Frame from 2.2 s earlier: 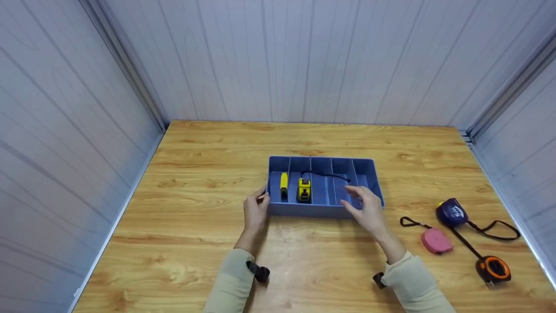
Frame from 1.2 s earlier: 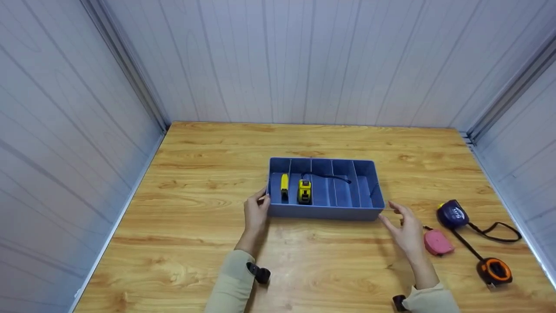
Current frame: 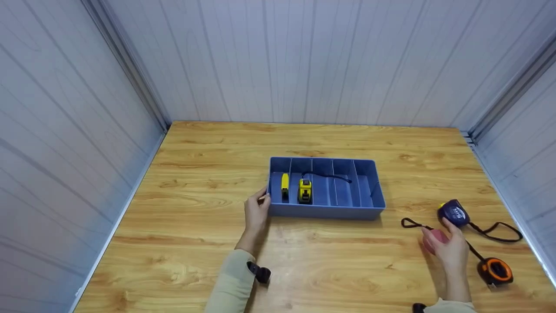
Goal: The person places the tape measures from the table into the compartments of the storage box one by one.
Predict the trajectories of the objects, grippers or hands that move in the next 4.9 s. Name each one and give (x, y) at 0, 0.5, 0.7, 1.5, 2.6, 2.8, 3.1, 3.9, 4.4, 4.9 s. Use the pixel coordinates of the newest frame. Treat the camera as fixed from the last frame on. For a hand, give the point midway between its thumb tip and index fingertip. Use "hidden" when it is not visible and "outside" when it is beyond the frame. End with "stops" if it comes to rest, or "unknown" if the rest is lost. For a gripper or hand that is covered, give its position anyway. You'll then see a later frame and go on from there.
pink tape measure: (436, 239) (436, 239) (437, 241) (437, 242) (435, 240) (434, 237) (433, 233) (425, 223) (418, 218) (408, 214)
right hand: (433, 222) (439, 230) (438, 232) (436, 238) (433, 235) (433, 232) (432, 229) (425, 219) (417, 215) (408, 210)

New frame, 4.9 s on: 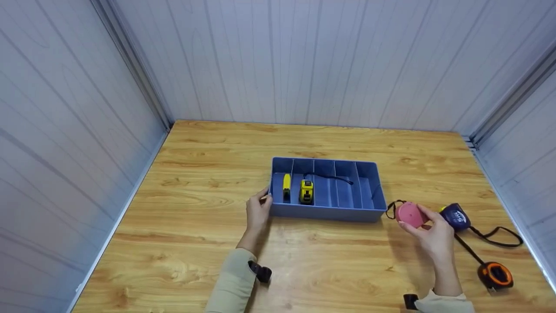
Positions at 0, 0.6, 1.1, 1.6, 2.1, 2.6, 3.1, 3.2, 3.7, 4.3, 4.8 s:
pink tape measure: (410, 216) (397, 211) (386, 208) (373, 203) (361, 198) (350, 194) (342, 190) (340, 189) (334, 185) (329, 182) (327, 182)
right hand: (409, 213) (395, 209) (382, 206) (368, 201) (356, 197) (345, 193) (336, 188) (335, 188) (329, 183) (324, 180) (322, 181)

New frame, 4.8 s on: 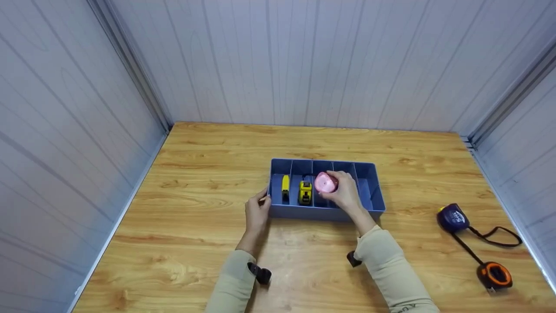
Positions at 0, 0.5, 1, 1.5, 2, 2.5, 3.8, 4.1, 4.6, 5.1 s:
right hand: (320, 182) (319, 183) (317, 186) (318, 187) (318, 185) (322, 183) (357, 183) (365, 183) (383, 185) (400, 185)

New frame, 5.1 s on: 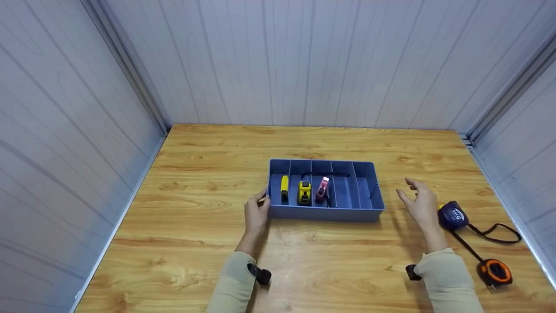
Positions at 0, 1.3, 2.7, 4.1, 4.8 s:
right hand: (399, 183) (435, 190) (451, 209) stops

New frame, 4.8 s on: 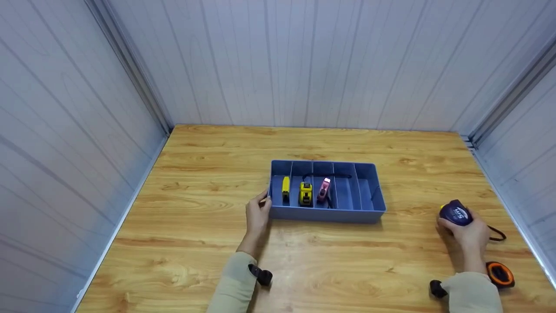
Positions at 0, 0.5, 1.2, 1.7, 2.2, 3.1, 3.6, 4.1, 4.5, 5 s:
dark blue tape measure: (456, 214) (453, 212) (441, 208) (426, 206) (412, 203) (387, 196) (375, 192) (366, 189) (360, 188) (355, 188)
right hand: (453, 213) (450, 211) (437, 208) (422, 206) (407, 202) (382, 196) (368, 192) (360, 188) (355, 187) (350, 187)

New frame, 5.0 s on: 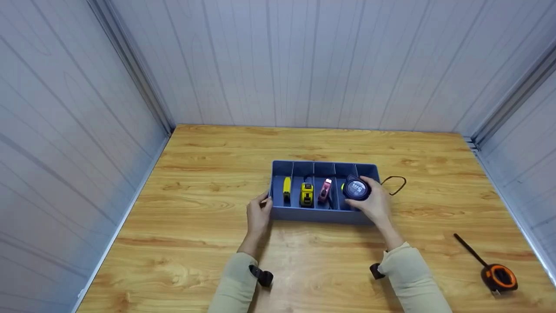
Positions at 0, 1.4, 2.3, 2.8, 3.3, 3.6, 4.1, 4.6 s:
dark blue tape measure: (356, 189) (349, 190) (347, 192) (347, 194) stops
right hand: (351, 188) (345, 188) (341, 191) (341, 191) (341, 189) (343, 188) (351, 191) (367, 196)

